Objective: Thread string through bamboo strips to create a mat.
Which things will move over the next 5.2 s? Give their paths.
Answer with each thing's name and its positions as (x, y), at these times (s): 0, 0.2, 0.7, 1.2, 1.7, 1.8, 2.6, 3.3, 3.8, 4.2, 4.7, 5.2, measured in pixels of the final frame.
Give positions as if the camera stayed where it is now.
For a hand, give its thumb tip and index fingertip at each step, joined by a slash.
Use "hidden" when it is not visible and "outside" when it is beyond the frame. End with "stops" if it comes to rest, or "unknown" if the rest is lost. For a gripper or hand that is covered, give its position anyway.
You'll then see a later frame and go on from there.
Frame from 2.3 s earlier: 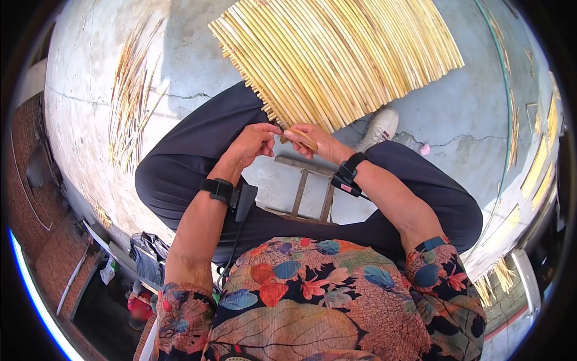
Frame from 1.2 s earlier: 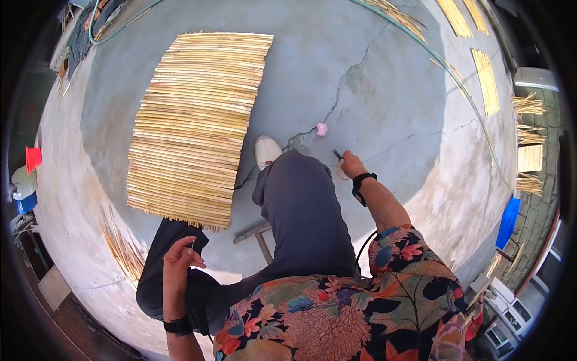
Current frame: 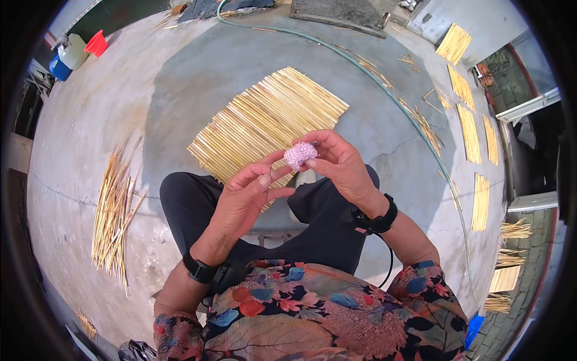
pink and white string ball: (300, 155) (254, 179) (240, 197) (239, 199) (225, 201) (222, 199) (218, 192) (217, 190) (220, 188) (224, 187) (236, 189) (236, 196)
left hand: (268, 172)/(277, 171) (234, 188)/(241, 187) (235, 211)/(237, 204) (229, 210)/(233, 203) (212, 211)/(216, 206) (210, 212)/(214, 207) (218, 203)/(221, 197) (222, 202)/(222, 197) (225, 199)/(223, 192) (227, 197)/(227, 191) (221, 185)/(228, 182) (238, 196)/(245, 189)
right hand: (310, 158)/(303, 136) (265, 184)/(254, 163) (260, 197)/(249, 181) (264, 197)/(259, 191) (246, 190)/(240, 179) (240, 193)/(233, 177) (232, 196)/(229, 189) (228, 194)/(224, 189) (232, 192)/(226, 186) (234, 189)/(230, 185) (409, 148)/(411, 142) (252, 205)/(237, 203)

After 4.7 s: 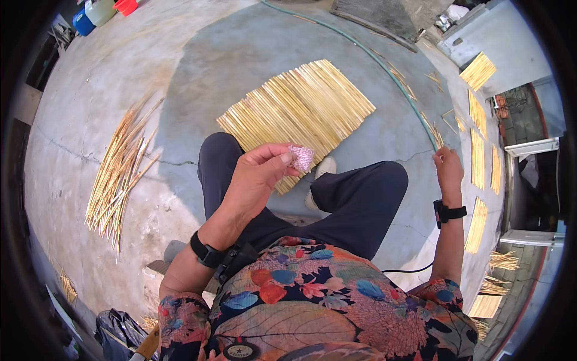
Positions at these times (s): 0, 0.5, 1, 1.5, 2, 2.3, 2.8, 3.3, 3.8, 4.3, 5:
pink and white string ball: (300, 159) (300, 167) (300, 175) (273, 156) (258, 167) (280, 166) (266, 168) (231, 147) (253, 107) (260, 66) (260, 41)
long metal needle: hidden hidden hidden (314, 137) (299, 154) (307, 140) hidden hidden hidden hidden hidden
small wooden stool: (290, 217) (290, 217) (290, 217) (290, 217) (290, 217) (290, 217) (290, 217) (290, 217) (286, 188) (284, 169) (267, 143)
left hand: (287, 152)/(294, 151) (299, 167)/(307, 161) (284, 157)/(300, 163) (263, 156)/(267, 143) (252, 169)/(257, 153) (264, 178)/(268, 159) (255, 167)/(265, 154) (224, 141)/(230, 137) (248, 102)/(250, 102) (255, 61)/(258, 64) (257, 36)/(262, 37)
right hand: (438, 156)/(440, 152) (318, 178)/(308, 172) (316, 171)/(298, 161) (319, 146)/(310, 148) (300, 163)/(299, 161) (305, 149)/(302, 150) (316, 155)/(313, 158) (290, 190)/(292, 192) (267, 221)/(267, 229) (263, 203)/(263, 210) (262, 171)/(262, 176)

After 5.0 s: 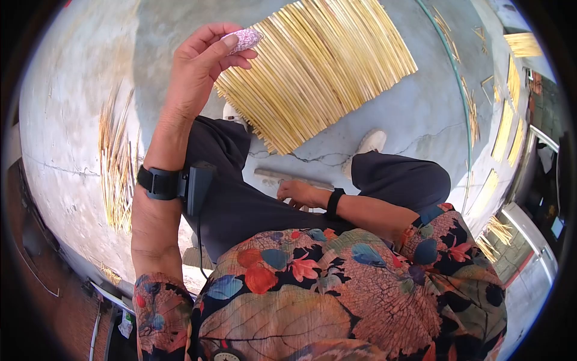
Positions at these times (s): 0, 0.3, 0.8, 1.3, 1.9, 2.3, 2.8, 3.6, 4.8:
pink and white string ball: (242, 41) (229, 117) (249, 106) (235, 36) (244, 141) (316, 302) (295, 289) (259, 300) (241, 296)
long metal needle: hidden hidden hidden hidden (320, 99) (383, 295) (367, 267) (313, 290) (298, 290)
small wooden stool: (283, 184) (291, 201) (294, 197) (297, 176) (313, 198) (313, 198) (313, 198) hidden hidden
left hand: (231, 33)/(243, 28) (217, 108)/(230, 94) (239, 98)/(246, 91) (227, 29)/(236, 27) (234, 146)/(244, 113) (305, 311)/(315, 292) (281, 302)/(290, 266) (231, 311)/(247, 283) (249, 309)/(235, 278)
right hand: (278, 194)/(279, 197) (302, 211)/(304, 212) (306, 223)/(309, 224) (316, 205)/(319, 205) (315, 120)/(315, 120) (372, 302)/(372, 293) (360, 280)/(354, 265) (310, 300)/(305, 286) (294, 298)/(283, 281)

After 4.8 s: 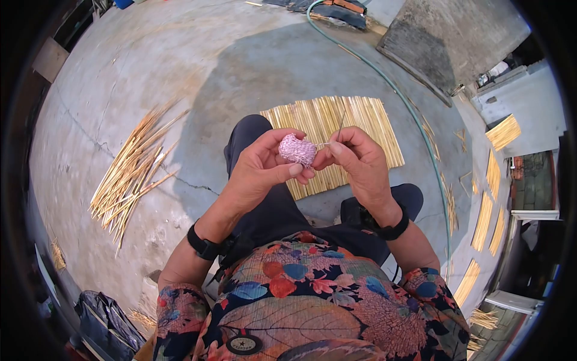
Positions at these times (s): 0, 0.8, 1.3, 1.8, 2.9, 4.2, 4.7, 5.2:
pink and white string ball: (298, 151) (274, 152) (260, 144) (281, 173) (220, 155) (198, 200) (198, 211) hidden
long metal needle: (340, 129) (323, 136) (340, 143) (382, 115) hidden hidden hidden hidden
left hand: (299, 161)/(302, 135) (288, 166)/(287, 140) (253, 135)/(273, 131) (282, 175)/(292, 154) (219, 150)/(228, 137) (200, 200)/(202, 192) (198, 209)/(200, 202) (227, 192)/(233, 176)
right hand: (335, 142)/(328, 141) (345, 125)/(336, 128) (350, 131)/(342, 135) (393, 109)/(387, 111) (451, 114)/(447, 114) (472, 111)/(469, 110) (478, 101)/(476, 97) (486, 85)/(488, 85)

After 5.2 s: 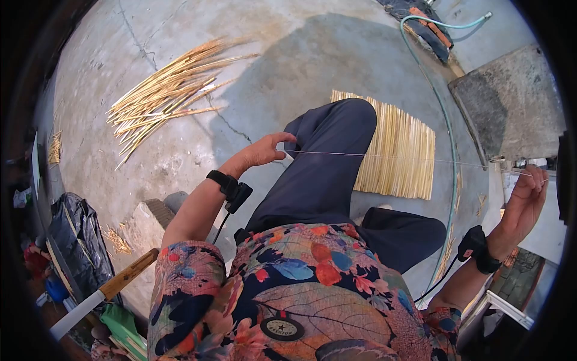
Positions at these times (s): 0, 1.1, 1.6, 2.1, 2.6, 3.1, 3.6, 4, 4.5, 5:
long metal needle: hidden hidden hidden hidden hidden hidden (509, 196) (486, 194) (481, 188) (483, 185)
left hand: (283, 152)/(295, 139) (276, 138)/(275, 148) outside unknown
right hand: (543, 182)/(544, 182) (513, 217)/(512, 218) (510, 214)/(509, 214) (510, 210)/(508, 212) (507, 216)/(506, 217) (520, 214)/(518, 211) (503, 204)/(500, 197) (479, 207)/(479, 200) (474, 205)/(472, 195) (474, 200)/(471, 191)

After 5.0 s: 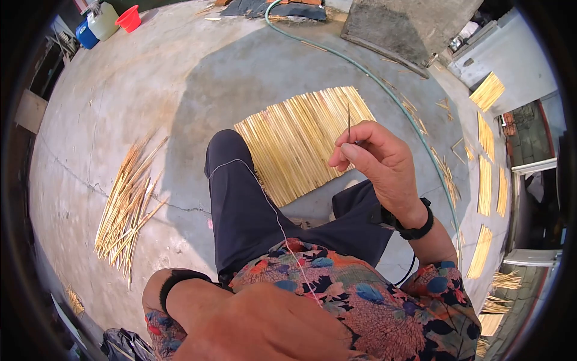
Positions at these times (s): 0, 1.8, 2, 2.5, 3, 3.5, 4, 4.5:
long metal needle: (349, 125) hidden (366, 139) (369, 136) (371, 137) (370, 139) (370, 141) (348, 147)
left hand: outside outside outside outside outside outside outside (288, 173)/(290, 170)

